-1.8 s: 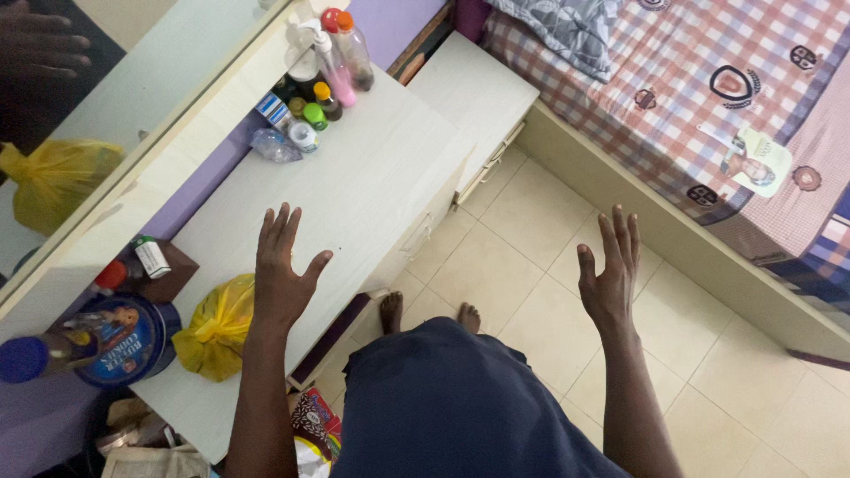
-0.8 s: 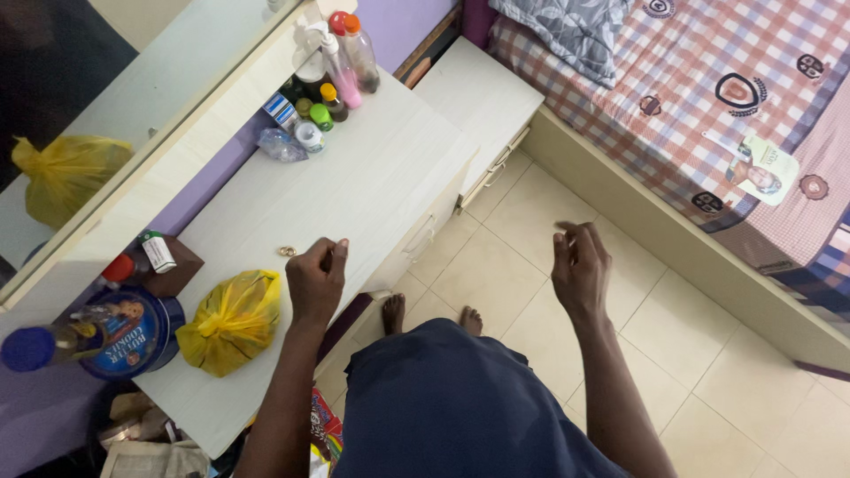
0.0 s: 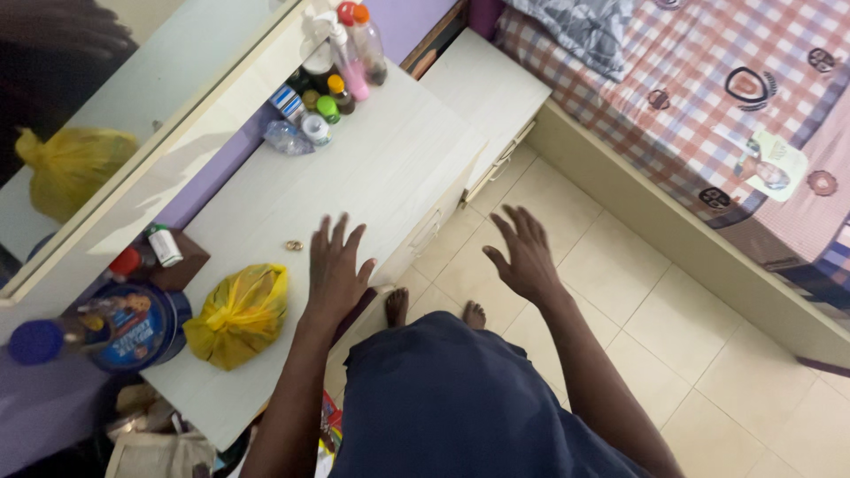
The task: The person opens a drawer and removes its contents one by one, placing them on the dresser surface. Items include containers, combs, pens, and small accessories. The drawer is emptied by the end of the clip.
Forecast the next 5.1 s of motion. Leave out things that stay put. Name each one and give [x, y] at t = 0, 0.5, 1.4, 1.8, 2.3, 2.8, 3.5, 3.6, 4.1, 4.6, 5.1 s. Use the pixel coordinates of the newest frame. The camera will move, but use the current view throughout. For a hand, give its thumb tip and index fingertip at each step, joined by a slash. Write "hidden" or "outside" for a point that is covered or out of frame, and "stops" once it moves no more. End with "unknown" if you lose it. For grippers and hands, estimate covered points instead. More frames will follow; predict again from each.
light wooden drawer: [429, 226] [429, 226] [437, 210] [447, 223] [464, 236] [466, 239] [467, 226] stops
jar with peach lid: hidden hidden hidden hidden [426, 234] [426, 234] [426, 234] [425, 236] [433, 240] [434, 246] [382, 206]
left hand: [373, 261]/[360, 225] [370, 273]/[368, 244] [377, 279]/[376, 251] [397, 273]/[399, 243] [414, 275]/[415, 246] [416, 275]/[417, 246] [414, 276]/[416, 249] [412, 274]/[414, 247] [417, 279]/[416, 243] [430, 286]/[442, 232] [393, 235]/[370, 183]
right hand: [483, 248]/[494, 213] [414, 260]/[413, 237] [432, 271]/[431, 239] [454, 288]/[456, 258] [481, 310]/[487, 283] [490, 311]/[496, 294] [437, 265]/[442, 236] [429, 282]/[420, 237] [434, 280]/[444, 238] [434, 281]/[455, 220] [473, 264]/[474, 245]

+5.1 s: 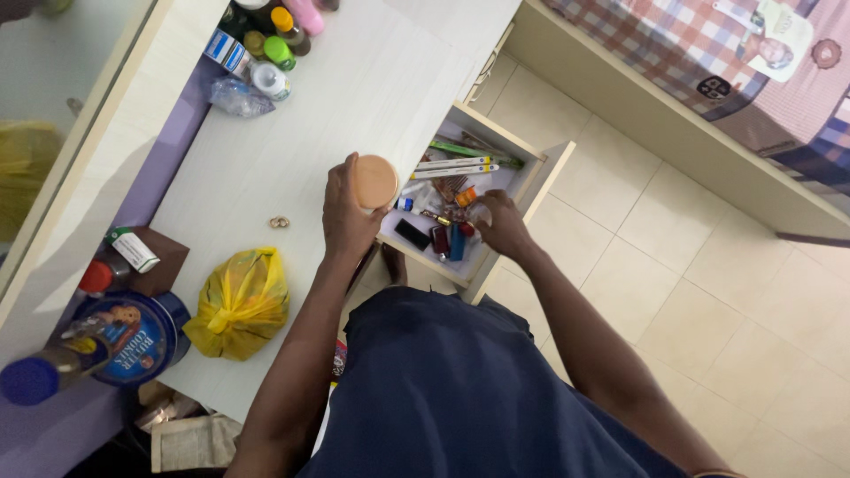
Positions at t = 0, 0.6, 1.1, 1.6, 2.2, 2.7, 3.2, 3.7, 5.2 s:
jar with peach lid: [373, 182] [324, 115] stops
small orange-capped bottle: [465, 198] [465, 198] [456, 183] [446, 213] [402, 210] [337, 167] stops
left hand: [389, 207]/[353, 152] [382, 193]/[339, 164] [432, 259]/[428, 243] [448, 232]/[445, 193] [413, 217]/[402, 196] [346, 176]/[335, 155] [353, 189]/[327, 155] [414, 245]/[416, 231] [412, 256]/[415, 242]
right hand: [480, 219]/[478, 197] [475, 219]/[463, 201] [465, 207]/[453, 192] [449, 221]/[439, 202] [438, 218]/[427, 198] [469, 221]/[460, 212] [463, 250]/[456, 244] [470, 257]/[467, 251] [468, 264]/[459, 251]

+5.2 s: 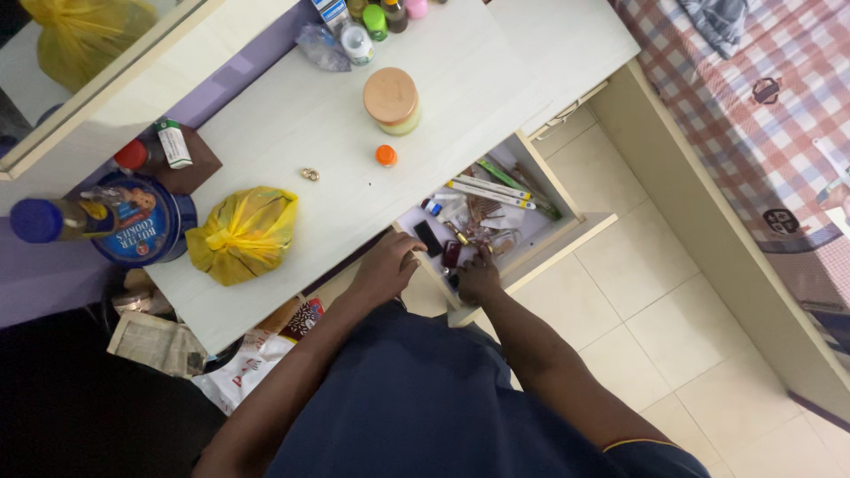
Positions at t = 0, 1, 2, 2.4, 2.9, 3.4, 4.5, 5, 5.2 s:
blue rectangular bottle: [456, 278] [465, 220] [383, 172] stops
clear perfume bottle with red cap: [499, 244] [499, 244] [499, 244] [499, 244] [494, 229] [495, 224] [492, 224] [466, 208] [460, 211]
left hand: [414, 260]/[422, 249] [445, 225]/[447, 212] [373, 185]/[361, 180] [409, 220]/[408, 218] [418, 253]/[418, 243] [409, 262]/[411, 252] [440, 263]/[440, 236] [471, 230]/[472, 194] [469, 234]/[470, 194]
right hand: [463, 287]/[460, 272] [483, 241]/[499, 205] [489, 243]/[489, 226] [494, 244]/[487, 227] [477, 262]/[476, 247] [492, 248]/[483, 234] [490, 228]/[491, 223] [474, 205]/[478, 191] [476, 204]/[475, 183]

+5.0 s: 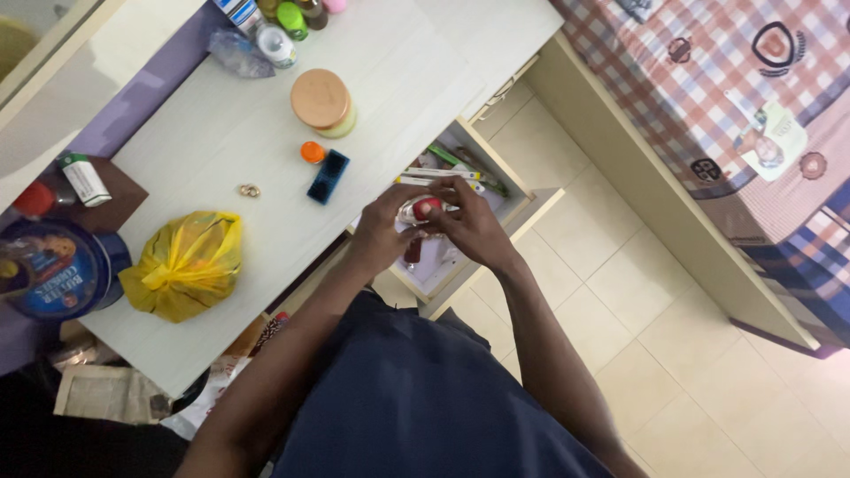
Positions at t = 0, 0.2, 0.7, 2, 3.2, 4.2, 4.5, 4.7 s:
clear perfume bottle with red cap: [420, 210] [413, 213] [372, 156] [344, 129] stops
small maroon bottle with silver cap: [413, 251] [413, 251] [413, 251] hidden [401, 267] [342, 187] [334, 172] [339, 169]
left hand: [428, 229]/[424, 192] [427, 233]/[422, 192] [386, 174]/[369, 144] [366, 259]/[368, 247] [373, 269]/[369, 252] [356, 193]/[348, 176] [349, 183]/[340, 166] [354, 180]/[345, 166]
right hand: [428, 204]/[430, 189] [430, 203]/[427, 180] [463, 230]/[464, 212] [408, 263]/[408, 261] [411, 271]/[407, 258] [459, 239]/[457, 222] stops

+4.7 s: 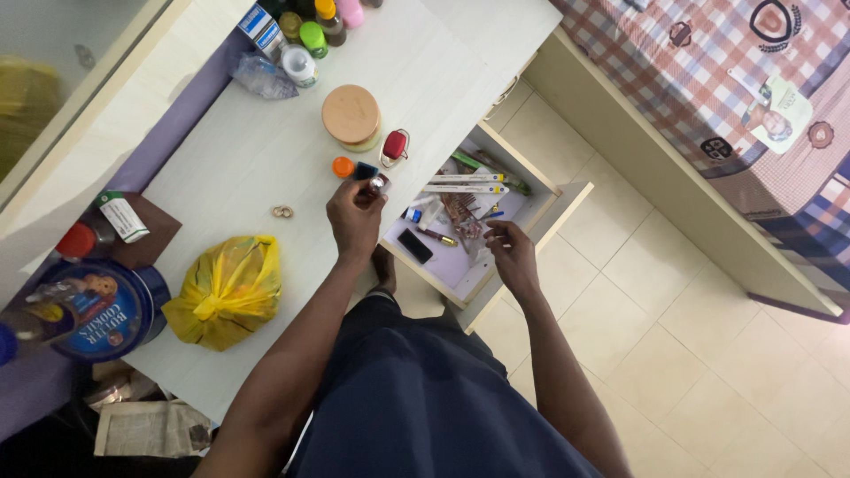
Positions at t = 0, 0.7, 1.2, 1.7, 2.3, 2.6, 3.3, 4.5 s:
small maroon bottle with silver cap: [373, 189] [354, 177] stops
lip gloss tube with gold cap: [437, 236] [437, 236] [437, 236] [427, 247] [453, 233] [405, 207] [372, 190] [372, 190]
long white packet with yellow ends: [469, 178] [469, 178] [469, 178] [469, 178] [469, 178] [469, 178] [469, 178] [475, 202]
left hand: [386, 197]/[375, 184] [391, 204]/[371, 201] [418, 271]/[414, 258] [418, 275]/[413, 264] [447, 245]/[447, 235] [400, 223]/[392, 213] [384, 213]/[372, 209] [448, 255]/[445, 241]
right hand: [491, 241]/[488, 224] [479, 229]/[478, 218] [436, 269]/[429, 249] [443, 269]/[445, 259] [476, 233]/[474, 230] [500, 217]/[495, 209] [480, 228]/[473, 218] [511, 229]/[513, 219]

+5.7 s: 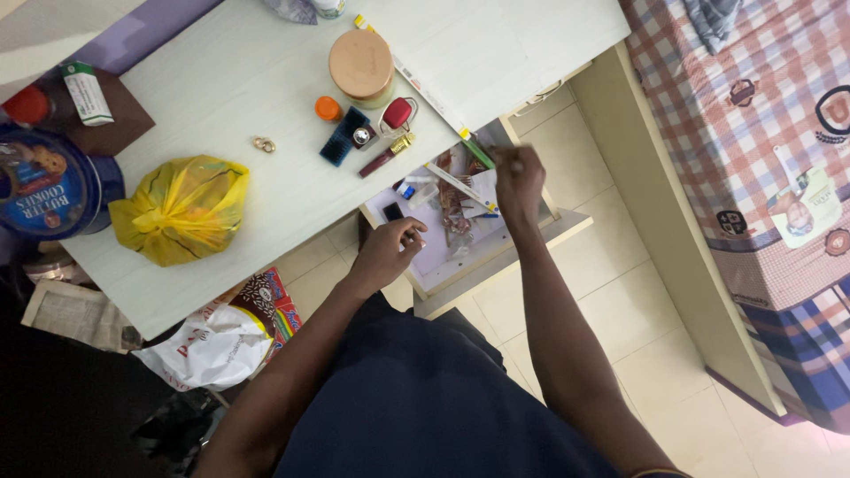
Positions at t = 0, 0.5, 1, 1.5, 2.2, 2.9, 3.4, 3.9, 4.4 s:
long white packet with yellow ends: [461, 187] [462, 182] [459, 202] [507, 92] [419, 72] [438, 77] stops
long green packet: [481, 155] [481, 155] [481, 155] [481, 155] [481, 155] [503, 166] [482, 164] [477, 220] [458, 213]
left hand: [423, 245]/[425, 232] [422, 244]/[424, 232] [430, 244]/[431, 231] [439, 244]/[440, 231] [429, 238]/[430, 226] [429, 236]/[430, 224] [443, 241]/[441, 224] [466, 209]/[462, 198] [418, 181]/[414, 168]
right hand: [496, 157]/[497, 157] [486, 229]/[478, 211] [515, 241]/[501, 231] [552, 143]/[555, 126] [486, 123]/[475, 104] [487, 186]/[475, 169] [474, 178]/[472, 169] [483, 239]/[474, 226] [516, 248]/[505, 235]

